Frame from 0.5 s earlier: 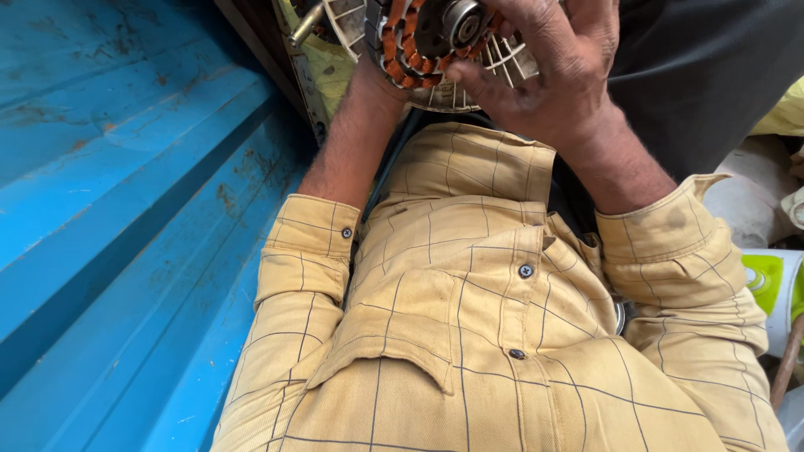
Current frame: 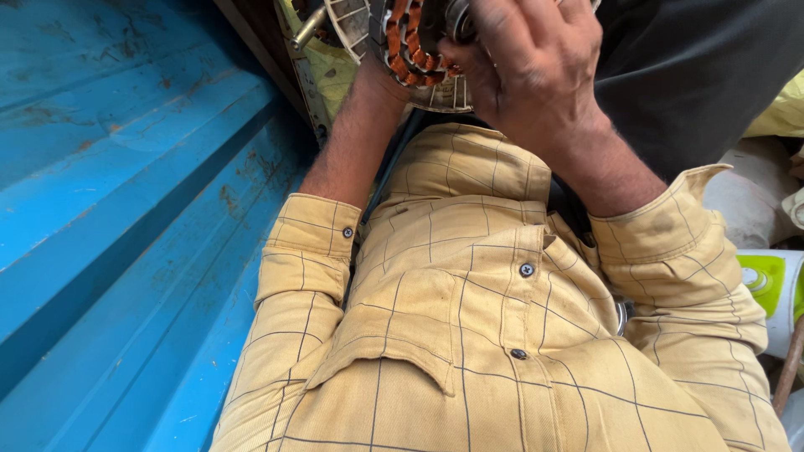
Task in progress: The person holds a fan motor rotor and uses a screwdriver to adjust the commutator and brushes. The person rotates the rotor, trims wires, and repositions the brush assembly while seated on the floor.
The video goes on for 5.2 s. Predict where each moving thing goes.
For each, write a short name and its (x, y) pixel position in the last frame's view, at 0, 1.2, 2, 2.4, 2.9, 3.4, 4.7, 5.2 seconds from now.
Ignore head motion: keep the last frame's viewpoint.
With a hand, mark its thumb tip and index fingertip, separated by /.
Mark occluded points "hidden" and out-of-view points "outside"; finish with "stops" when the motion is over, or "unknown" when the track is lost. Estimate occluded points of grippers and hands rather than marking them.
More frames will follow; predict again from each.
left hand: (456, 23)/(464, 10) (453, 28)/(449, 5) (473, 47)/(466, 6) (454, 20)/(462, 2) (461, 26)/(469, 7) (454, 15)/(461, 0) (440, 1)/(479, 10) outside/(479, 4)
right hand: (446, 50)/outside (456, 35)/(488, 38) (469, 25)/(482, 43) (487, 40)/(499, 26) (473, 37)/(492, 37) (486, 20)/(473, 58) outside/(528, 38) outside/(538, 25)

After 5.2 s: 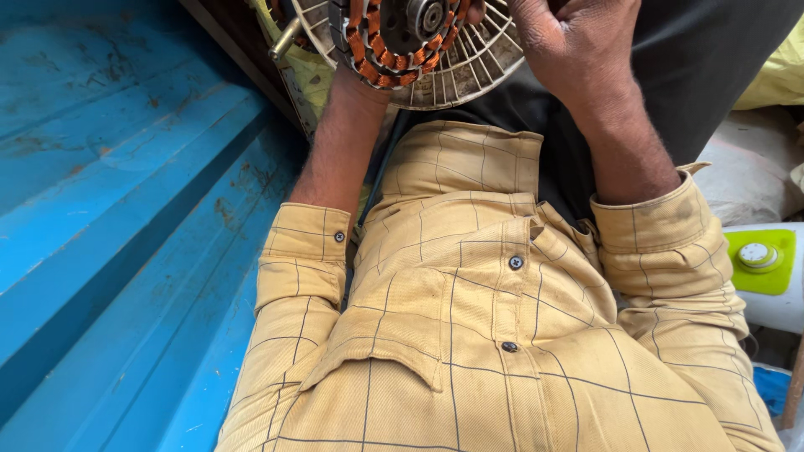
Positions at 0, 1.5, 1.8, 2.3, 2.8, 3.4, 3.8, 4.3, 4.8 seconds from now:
fan motor rotor with copper windings: (402, 23) (406, 24) (410, 25) (409, 15) outside outside outside outside outside
left hand: outside outside (416, 17)/(427, 20) (434, 11)/(450, 1) outside outside outside outside (385, 27)/outside
right hand: outside/(515, 13) (480, 27)/(480, 25) (432, 61)/(429, 51) (439, 59)/(437, 48) outside (411, 99)/outside (397, 62)/outside (380, 58)/outside (422, 4)/outside

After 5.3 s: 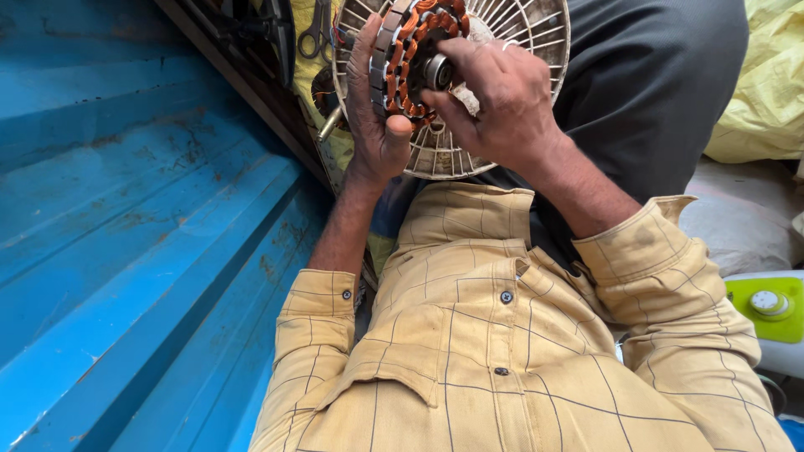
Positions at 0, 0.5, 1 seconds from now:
right hand: (425, 94)/(449, 52) (415, 88)/(444, 55) (503, 100)/(530, 66)

